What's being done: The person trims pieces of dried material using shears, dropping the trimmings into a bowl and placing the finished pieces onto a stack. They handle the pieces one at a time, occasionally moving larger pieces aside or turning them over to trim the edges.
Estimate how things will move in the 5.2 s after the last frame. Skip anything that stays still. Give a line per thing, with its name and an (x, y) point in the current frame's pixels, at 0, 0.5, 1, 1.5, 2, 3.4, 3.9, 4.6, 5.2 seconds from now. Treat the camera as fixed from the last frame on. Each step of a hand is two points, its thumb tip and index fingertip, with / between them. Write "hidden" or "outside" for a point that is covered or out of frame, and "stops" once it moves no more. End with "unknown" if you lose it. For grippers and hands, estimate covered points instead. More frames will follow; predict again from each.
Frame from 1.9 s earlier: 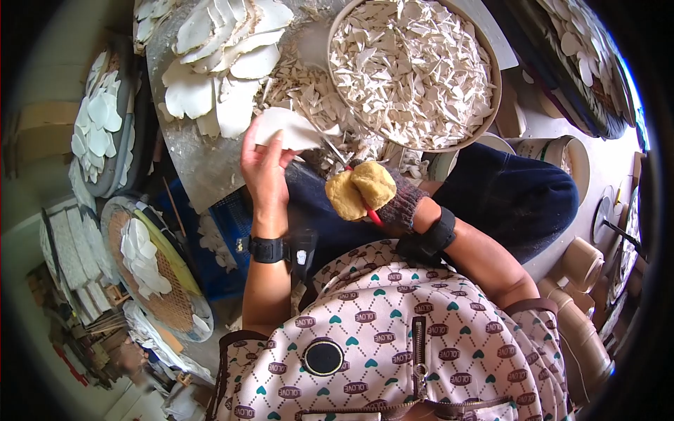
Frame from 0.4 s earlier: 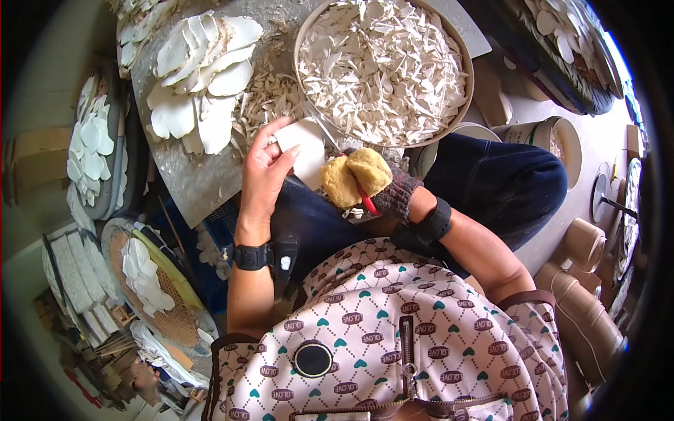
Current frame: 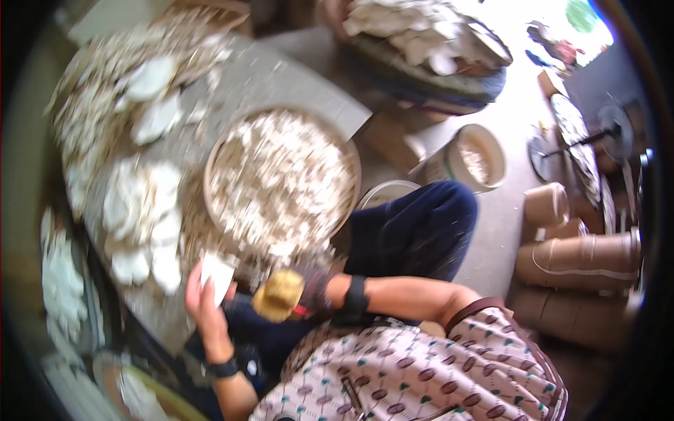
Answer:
red shears with yellow padded handles: (263, 301) (280, 308) (287, 289) (277, 297) (274, 301) (274, 308) (271, 308) (254, 310) (238, 309)
squarish white dried slice: (217, 277) (374, 50) hidden hidden hidden hidden hidden hidden hidden
oblong white dried slice: hidden hidden hidden hidden (129, 267) (157, 302) (161, 304) (153, 304) (185, 293)
left hand: (210, 278)/(204, 260) (330, 207)/(318, 97) (167, 252)/(171, 244) (117, 234)/(120, 240) (141, 308)/(143, 306) (159, 319)/(152, 307) (169, 323)/(163, 316) (169, 319)/(162, 311) (196, 305)/(184, 290)
right hand: (274, 311)/(263, 296) (287, 321)/(279, 312) (300, 308)/(295, 304) (293, 316)/(282, 305) (291, 320)/(280, 309) (292, 325)/(278, 316) (290, 328)/(275, 316) (273, 330)/(263, 324) (250, 311)/(240, 317)

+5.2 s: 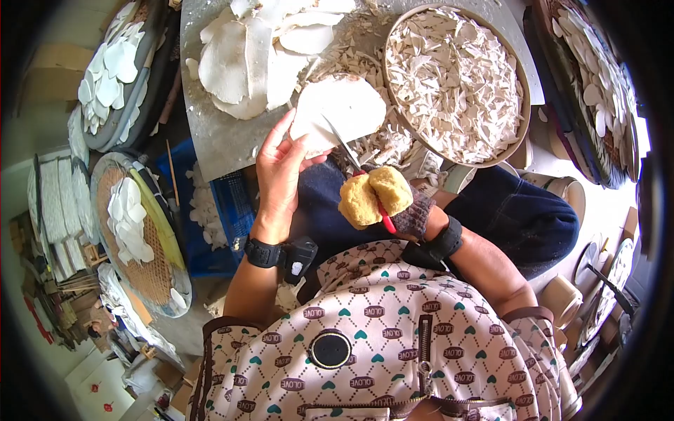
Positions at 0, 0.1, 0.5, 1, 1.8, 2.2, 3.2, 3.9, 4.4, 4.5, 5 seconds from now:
red shears with yellow padded handles: (359, 173) (360, 172) (349, 151) (350, 142) (345, 154) (348, 156) (350, 158) (340, 169) (351, 203) (361, 207) (350, 223)
oblong white dried slice: (339, 112) (338, 110) (338, 97) (343, 61) (343, 61) (343, 61) (343, 61) (343, 61) (339, 58) (342, 56) (225, 224)
small white dried piece: hidden hidden hidden (302, 118) (304, 121) (303, 119) (306, 120) (289, 140) hidden hidden hidden
left hand: (308, 137)/(297, 112) (309, 134)/(298, 110) (306, 125)/(297, 102) (292, 122)/(292, 107) (294, 126)/(281, 111) (296, 121)/(288, 103) (303, 119)/(291, 105) (278, 140)/(277, 125) (310, 86)/(296, 75) (322, 79)/(305, 66) (218, 241)/(221, 234)
right hand: (373, 183)/(354, 182) (371, 182)/(352, 184) (351, 184)/(337, 174) (345, 164)/(343, 164) (345, 180)/(341, 168) (342, 187)/(338, 178) (342, 181)/(337, 179) (340, 192)/(339, 185) (361, 234)/(348, 205) (366, 230)/(357, 209) (363, 246)/(351, 226)

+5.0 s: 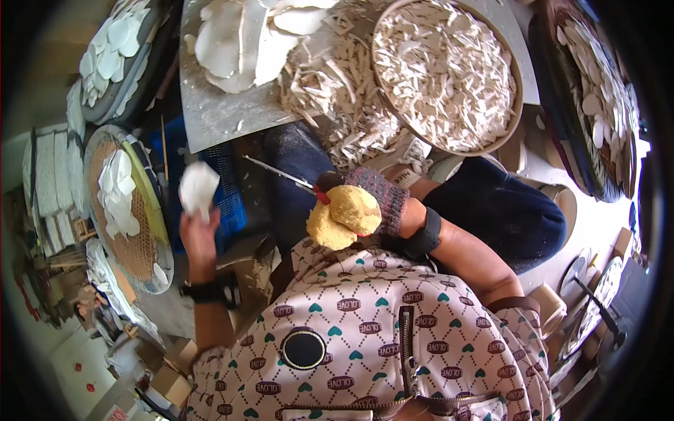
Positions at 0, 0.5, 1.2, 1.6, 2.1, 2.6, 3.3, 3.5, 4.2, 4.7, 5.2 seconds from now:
red shears with yellow padded handles: (321, 196) (325, 195) (327, 186) (330, 184) (326, 149) (329, 145) (334, 144) (330, 153) (330, 133) (336, 130) (339, 133)
rounded white dried slice: (219, 40) (219, 40) (216, 39) (234, 53) (293, 77) (313, 82) (318, 82) (306, 94) (273, 68) (286, 74) (254, 34)
left hand: (196, 211)/(201, 204) (198, 159)/(200, 151) (195, 64)/(188, 55) (201, 77)/(201, 69) (250, 90)/(251, 77) (278, 105)/(265, 80) (272, 91)/(269, 74) (269, 73)/(276, 70) (274, 92)/(244, 77) (285, 99)/(258, 80) (250, 58)/(222, 43)
right hand: (333, 221)/(322, 199) (337, 229)/(324, 201) (334, 216)/(325, 198) (341, 218)/(329, 194) (339, 166)/(324, 165) (338, 169)/(325, 161) (343, 166)/(327, 156) (345, 178)/(329, 164) (341, 145)/(323, 146) (335, 143)/(322, 141) (342, 152)/(329, 148)

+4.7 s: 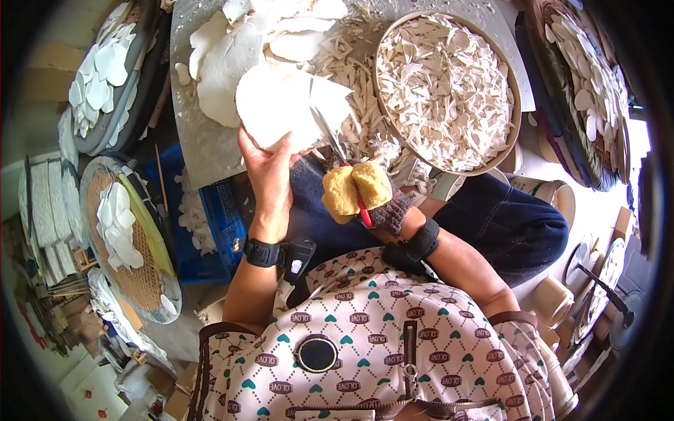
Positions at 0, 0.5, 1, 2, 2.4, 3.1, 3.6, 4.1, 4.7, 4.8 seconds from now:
red shears with yellow padded handles: (347, 165) (349, 167) (347, 218) (365, 165) (365, 166) (362, 170) (346, 183) (352, 190) (349, 197) (352, 195)
rounded white dried slice: (289, 106) (250, 64) (249, 60) (249, 60) (249, 60) (249, 60) (249, 60) (221, 107) hidden hidden
small angular white dried piece: hidden (333, 101) (334, 99) (328, 119) (326, 120) (326, 132) hidden hidden hidden hidden
left hand: (292, 136)/(261, 116) (251, 93)/(218, 76) (332, 102)/(319, 89) (324, 123)/(311, 104) (322, 122)/(312, 103) (321, 133)/(315, 115) (205, 122)/(191, 112) (202, 138)/(203, 131) (203, 245)/(202, 235) (194, 189)/(190, 180)
right hand: (347, 180)/(333, 177) (354, 188)/(340, 183) (351, 225)/(341, 209) (353, 195)/(349, 182) (352, 204)/(349, 184) (354, 202)/(351, 187) (351, 207)/(345, 200) (358, 213)/(350, 207) (356, 226)/(351, 216) (358, 225)/(353, 214)

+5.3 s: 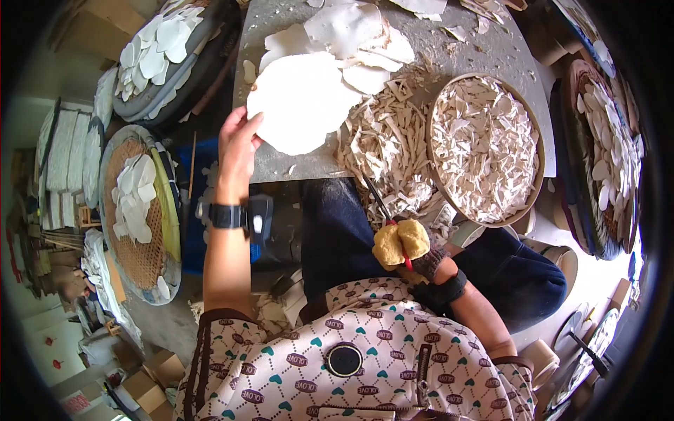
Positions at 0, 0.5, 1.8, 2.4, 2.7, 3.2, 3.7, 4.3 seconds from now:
red shears with yellow padded handles: (391, 222) (394, 223) (390, 208) (396, 207) (399, 215) (403, 213) (397, 218) (399, 210)
large white dried slice: (301, 102) (303, 109) (373, 130) (372, 131) (365, 142) (318, 87) (377, 159) (341, 123)
left hand: (261, 113)/(261, 105) (268, 132)/(264, 118) (359, 164)/(350, 140) (361, 163)/(353, 150) (327, 126)/(333, 124) (306, 114)/(305, 101) (352, 166)/(346, 161) (337, 156)/(336, 143)
right hand: (388, 249)/(384, 236) (388, 249)/(388, 240) (400, 222)/(387, 218) (404, 224)/(389, 217) (406, 233)/(392, 230) (413, 232)/(401, 223) (394, 242)/(392, 232) (403, 226)/(392, 225)

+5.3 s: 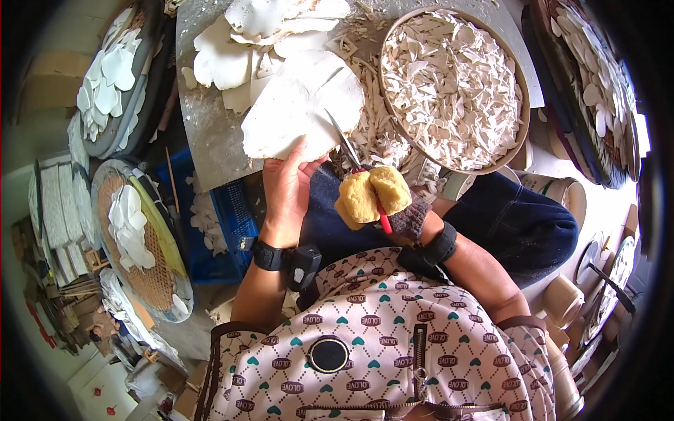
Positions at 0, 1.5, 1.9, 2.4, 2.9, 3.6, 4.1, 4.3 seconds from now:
red shears with yellow padded handles: (358, 169) (353, 169) (354, 174) (351, 175) (356, 182) (344, 166) (346, 162) (347, 161)
large white dried slice: (303, 108) (310, 113) (331, 115) (327, 111) (284, 76) (312, 90) (314, 94) (313, 98)
left hand: (304, 141)/(306, 131) (291, 142)/(288, 120) (291, 134)/(275, 107) (286, 133)/(282, 110) (265, 111)/(268, 102) (289, 127)/(273, 107) (292, 127)/(280, 110) (278, 130)/(275, 111)
right hand: (367, 187)/(352, 181) (357, 201)/(347, 190) (361, 188)/(345, 193) (362, 185)/(344, 190) (370, 193)/(351, 187) (355, 177)/(340, 179) (341, 183)/(333, 187) (344, 183)/(337, 182)

